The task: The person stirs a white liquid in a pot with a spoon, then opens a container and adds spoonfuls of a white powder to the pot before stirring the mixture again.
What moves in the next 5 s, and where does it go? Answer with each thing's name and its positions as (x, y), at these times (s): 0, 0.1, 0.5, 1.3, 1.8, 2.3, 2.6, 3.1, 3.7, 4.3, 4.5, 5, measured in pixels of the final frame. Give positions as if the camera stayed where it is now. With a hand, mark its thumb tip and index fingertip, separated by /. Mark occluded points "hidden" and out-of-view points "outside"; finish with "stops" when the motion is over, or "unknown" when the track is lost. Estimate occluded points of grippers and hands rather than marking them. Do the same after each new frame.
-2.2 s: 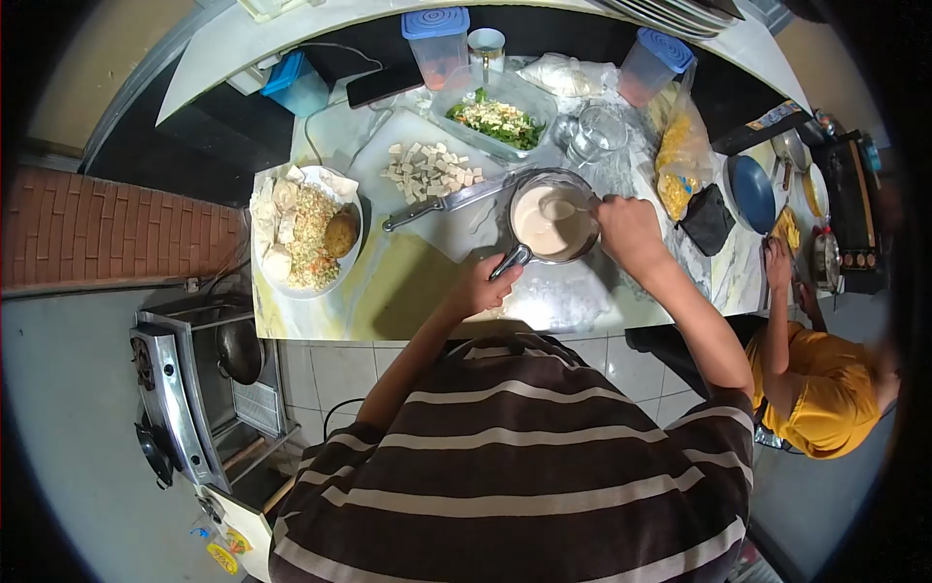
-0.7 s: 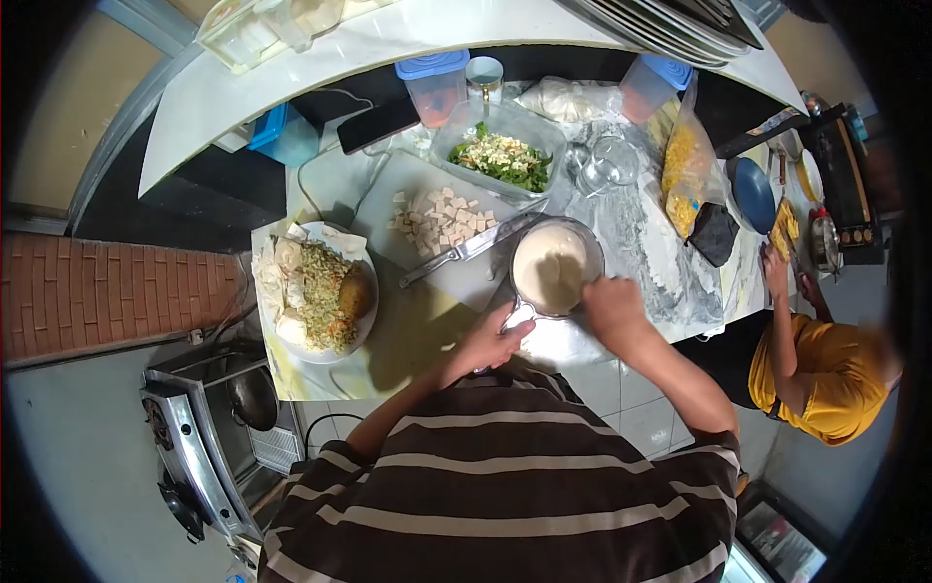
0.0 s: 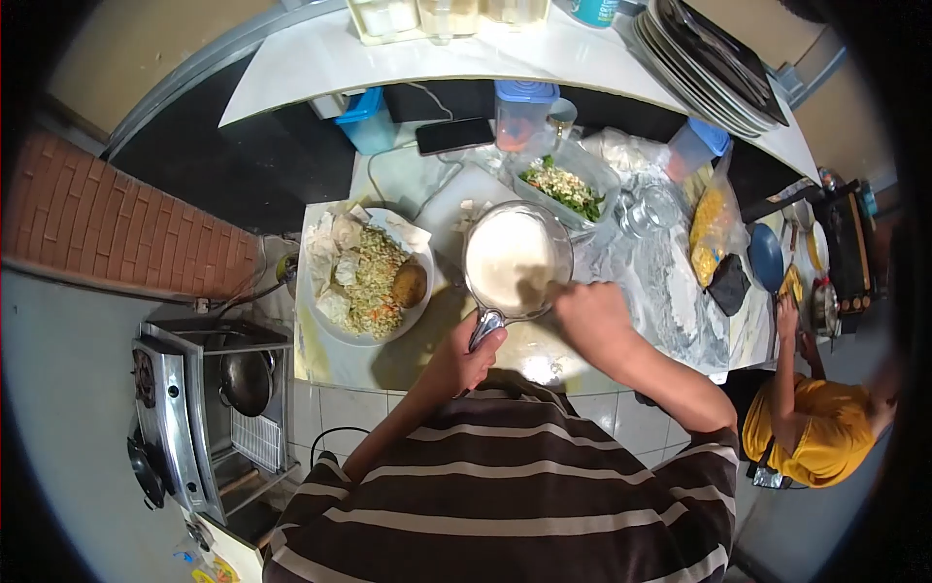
steel saucepan with black handle: (517, 261) (513, 266) (485, 257) (486, 249) (495, 263) (504, 262) (506, 259) (510, 263) (506, 266) (513, 271) (510, 267) (517, 276)
metal spoon: (542, 297) (513, 271) (489, 211) (519, 223) (500, 266) (548, 222) (553, 221) (564, 228) (515, 246) (527, 257) (516, 270) (532, 227)
left hand: (506, 335)/(499, 336) (504, 341)/(496, 342) (469, 333)/(464, 336) (474, 327)/(466, 334) (479, 343)/(471, 350) (490, 345)/(481, 351) (496, 344)/(490, 347) (504, 349)/(496, 351) (499, 351)/(491, 355) (505, 355)/(496, 359) stops
right hand: (567, 306)/(556, 292) (546, 288)/(532, 272) (536, 230)/(532, 229) (572, 258)/(565, 242) (553, 280)/(538, 268) (597, 261)/(588, 237) (597, 259)/(589, 242) (597, 259)/(591, 249) (571, 280)/(555, 260) (577, 286)/(563, 267) (572, 303)/(558, 284) (584, 236)/(573, 222)

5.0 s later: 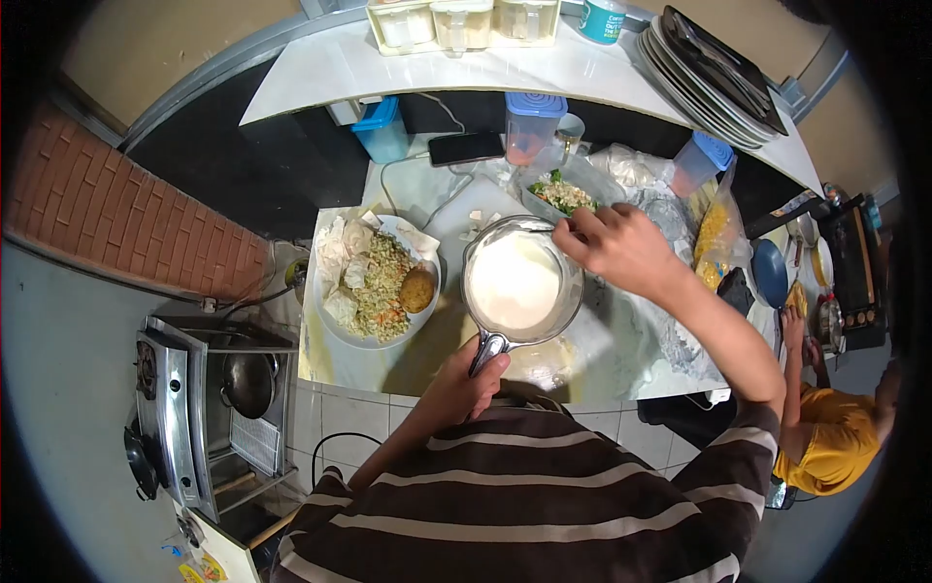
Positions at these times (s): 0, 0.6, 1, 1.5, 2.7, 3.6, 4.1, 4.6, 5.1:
steel saucepan with black handle: (521, 280) (510, 267) (513, 272) (519, 275) (523, 275) (530, 278) (522, 278) (528, 275) (504, 263)
metal spoon: (536, 230) (546, 241) (557, 246) (550, 237) (570, 245) (567, 226) (514, 257) (531, 269) (536, 273)
right hand: (586, 240)/(576, 226) (599, 262)/(583, 242) (596, 269)/(591, 252) (576, 253)/(575, 241) (608, 276)/(603, 256) (594, 238)/(593, 232) (566, 269)/(559, 259) (573, 288)/(565, 271) (571, 301)/(566, 285)

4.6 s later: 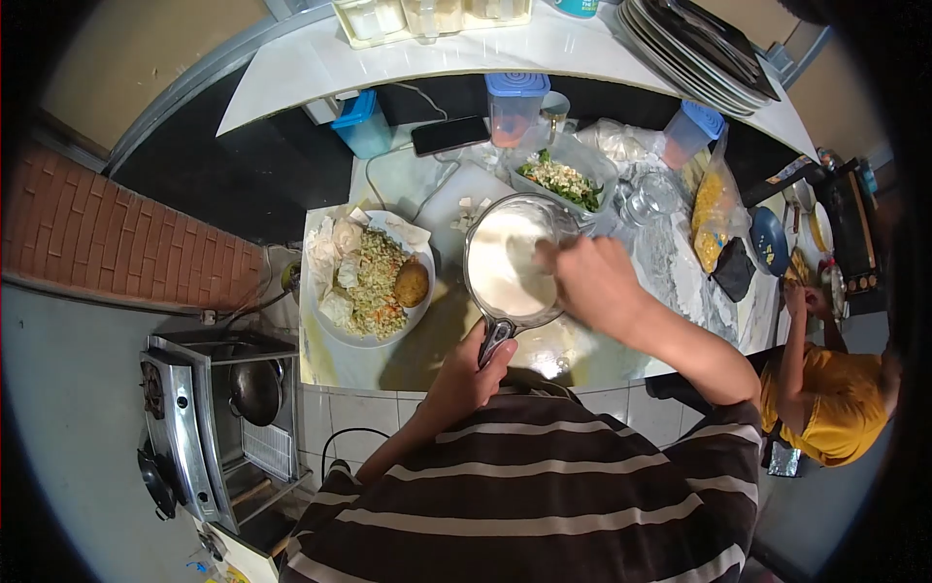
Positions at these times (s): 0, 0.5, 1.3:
steel saucepan with black handle: (521, 261) (496, 251) (461, 252)
metal spoon: (524, 255) (530, 259) (487, 233)
left hand: (516, 346)/(507, 345) (500, 337)/(494, 341) (474, 333)/(470, 337)
right hand: (569, 271)/(559, 254) (568, 284)/(562, 268) (520, 258)/(515, 250)

